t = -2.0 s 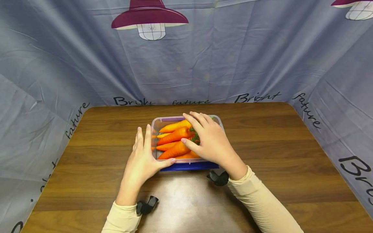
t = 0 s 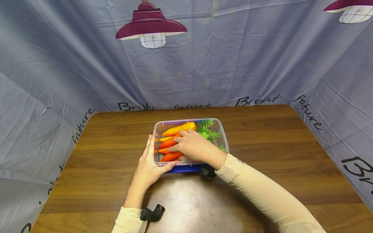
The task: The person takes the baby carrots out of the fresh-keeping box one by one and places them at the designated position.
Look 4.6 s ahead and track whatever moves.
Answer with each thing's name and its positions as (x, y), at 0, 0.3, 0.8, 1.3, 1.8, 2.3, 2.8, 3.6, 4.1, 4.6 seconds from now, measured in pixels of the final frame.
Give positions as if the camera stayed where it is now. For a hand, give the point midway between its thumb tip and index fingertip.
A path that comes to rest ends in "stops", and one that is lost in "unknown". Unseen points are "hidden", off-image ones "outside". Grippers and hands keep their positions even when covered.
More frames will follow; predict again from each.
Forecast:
orange carrot with green top: (176, 155) (177, 154) (180, 151) (186, 147) (198, 134) (217, 124) (232, 121) (233, 127) stops
right hand: (173, 158) (176, 155) (184, 152) (190, 148) (202, 136) (219, 124) (233, 118) (235, 124) stops

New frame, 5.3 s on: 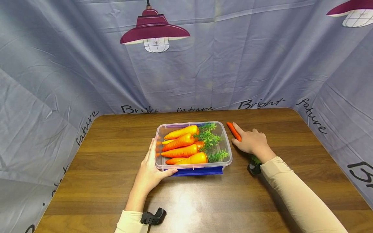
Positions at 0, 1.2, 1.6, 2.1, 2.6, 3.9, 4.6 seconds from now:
orange carrot with green top: (180, 142) (180, 142) (180, 142) (180, 142) (177, 144) (181, 144) (216, 127)
right hand: (237, 130) (206, 121) (184, 135) (180, 140) (177, 144) (184, 144) (221, 128)

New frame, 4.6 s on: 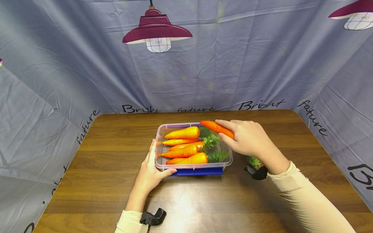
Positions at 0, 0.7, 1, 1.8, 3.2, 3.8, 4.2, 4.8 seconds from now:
orange carrot with green top: (218, 128) (252, 128) (251, 132) stops
right hand: (222, 128) (254, 126) (253, 130) (253, 130) (250, 127) (209, 117) (189, 129) (186, 136)

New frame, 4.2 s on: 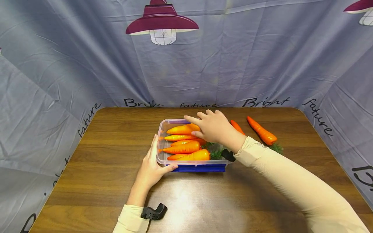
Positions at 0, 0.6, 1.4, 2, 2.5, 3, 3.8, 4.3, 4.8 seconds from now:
yellow-orange carrot with green top: (185, 129) (182, 131) (180, 131) (181, 133) (190, 131) (231, 122) (248, 130) stops
right hand: (192, 126) (188, 132) (183, 134) (183, 134) (191, 131) (230, 121) (251, 129) stops

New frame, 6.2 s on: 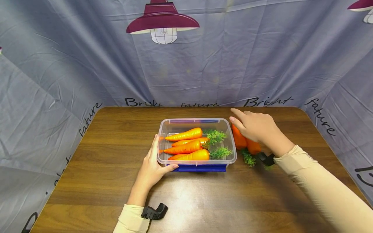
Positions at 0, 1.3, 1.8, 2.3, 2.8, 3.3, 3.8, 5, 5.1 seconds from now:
orange carrot with green top: (185, 148) (185, 148) (180, 148) (179, 147) (183, 140) (198, 131) (255, 124) (285, 139) (285, 139)
right hand: (234, 114) (181, 144) (182, 150) (181, 150) (183, 142) (198, 132) (250, 122) (282, 133) (281, 132)

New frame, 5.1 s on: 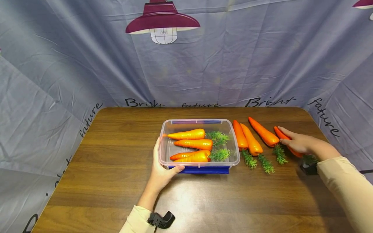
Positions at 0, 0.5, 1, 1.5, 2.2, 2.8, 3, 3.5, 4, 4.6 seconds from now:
yellow-orange carrot with green top: (194, 158) (194, 158) (194, 158) (194, 158) (194, 158) (194, 158) (194, 158) (187, 160) (191, 160) (193, 158)
right hand: (284, 133) (282, 129) (282, 127) (261, 116) (205, 140) (189, 151) (187, 153) (188, 154) (192, 155) (194, 156)

